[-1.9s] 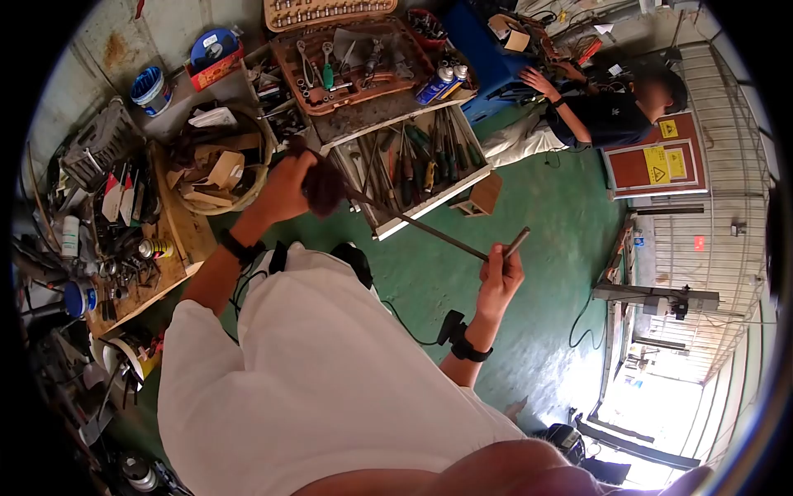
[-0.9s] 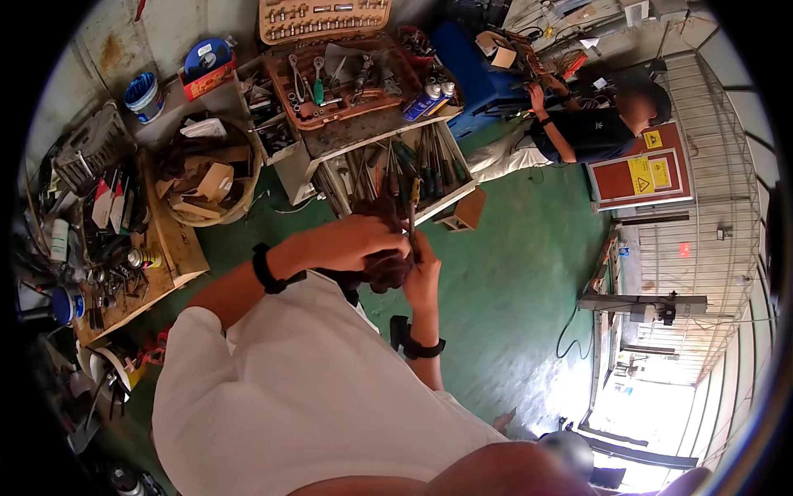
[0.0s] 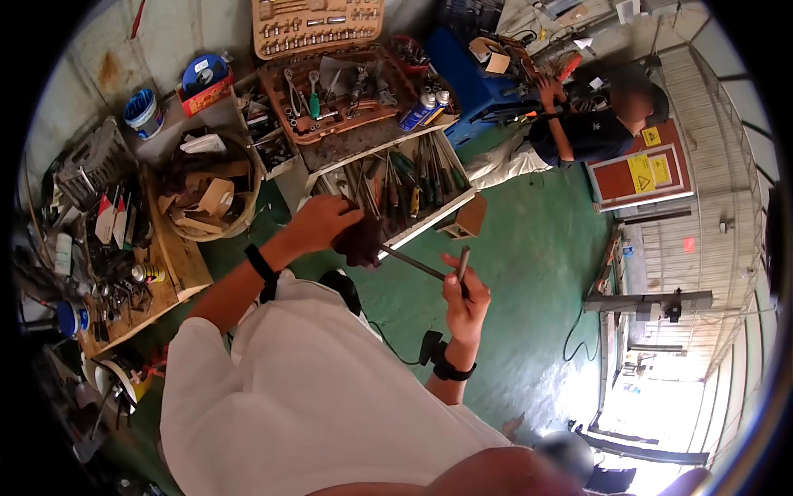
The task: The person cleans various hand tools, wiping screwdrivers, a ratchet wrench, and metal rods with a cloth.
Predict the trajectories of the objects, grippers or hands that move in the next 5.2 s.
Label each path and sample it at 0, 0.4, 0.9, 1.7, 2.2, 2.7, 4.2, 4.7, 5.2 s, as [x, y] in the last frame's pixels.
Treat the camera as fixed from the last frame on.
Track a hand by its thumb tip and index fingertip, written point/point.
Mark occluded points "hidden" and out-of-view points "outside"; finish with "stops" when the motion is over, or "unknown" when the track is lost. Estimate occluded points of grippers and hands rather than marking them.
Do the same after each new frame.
metal T-handle socket wrench: [404, 258] [389, 258] [402, 241] [421, 217] [425, 232] [422, 232] [439, 208] [409, 211] [374, 242]
maroon cloth: [359, 241] [355, 245] [374, 228] [395, 229] [445, 230] [448, 226] [404, 214] [403, 222] [362, 258]
left hand: [349, 232]/[360, 215] [348, 242]/[357, 222] [377, 221]/[386, 211] [395, 231]/[396, 215] [378, 257]/[383, 221] [379, 251]/[368, 250] [354, 236]/[350, 230] [326, 225]/[320, 209] [356, 251]/[362, 234]
right hand: [451, 274]/[447, 258] [422, 275]/[422, 256] [384, 265]/[401, 248] [378, 240]/[392, 225] [448, 215]/[447, 204] [480, 208]/[455, 203] [402, 184]/[413, 180] [403, 205]/[408, 185] [343, 240]/[351, 222]

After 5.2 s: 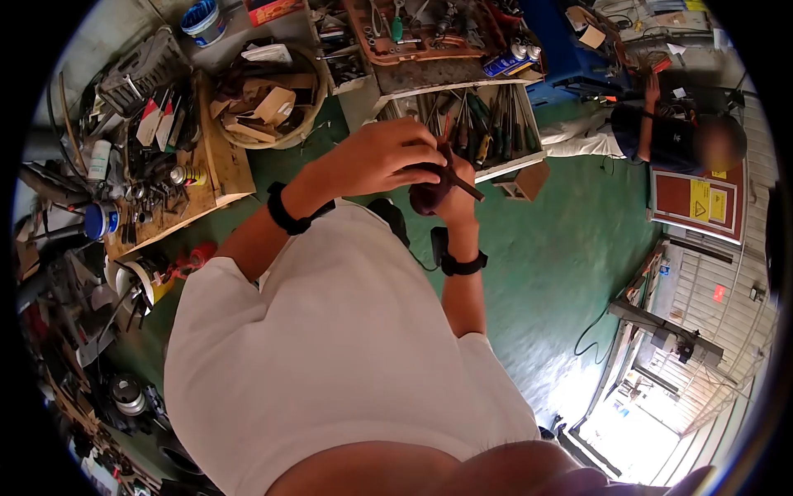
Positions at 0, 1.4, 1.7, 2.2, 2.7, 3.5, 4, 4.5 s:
metal T-handle socket wrench: [449, 176] [415, 158] [411, 177] [388, 143] [360, 153] [392, 92] [393, 89] [349, 86]
maroon cloth: [430, 191] [472, 207] [463, 235] [437, 204] [424, 225] [418, 185] [399, 192] [440, 197]
left hand: [429, 181]/[440, 165] [400, 114]/[370, 118] [409, 125]/[369, 130] [371, 75]/[345, 85] [332, 70]/[305, 99] [406, 128]/[387, 103] [417, 130]/[401, 135] [375, 77]/[361, 82]
right hand: [414, 167]/[426, 150] [470, 207]/[483, 184] [460, 238]/[451, 223] [445, 216]/[464, 197] [437, 209]/[426, 210] [408, 198]/[415, 185] [381, 201]/[395, 198] [441, 205]/[443, 215]

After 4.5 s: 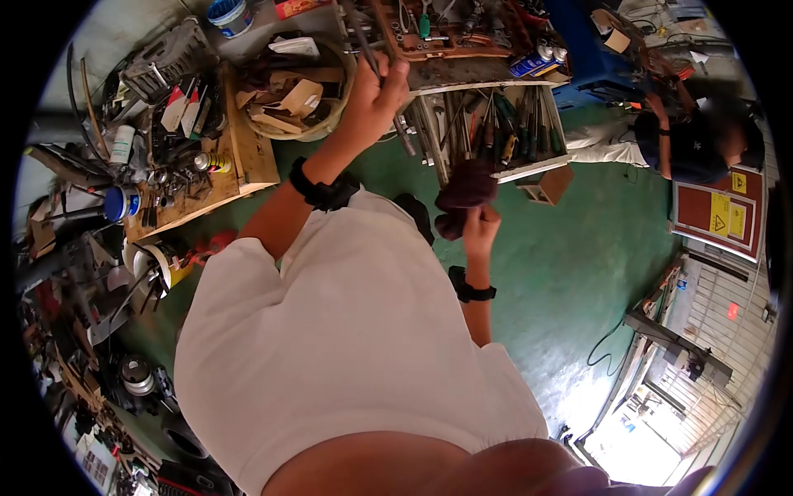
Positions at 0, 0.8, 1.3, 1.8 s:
metal T-handle socket wrench: [378, 77] [459, 164] [445, 175] [466, 184]
maroon cloth: [465, 193] [503, 159] [475, 203] [505, 194]
left hand: [404, 68]/[389, 74] [426, 169]/[411, 161] [419, 176]/[404, 167] [438, 178]/[423, 166]
right hand: [465, 201]/[467, 211] [486, 158]/[500, 147] [468, 205]/[474, 188] [486, 194]/[501, 187]

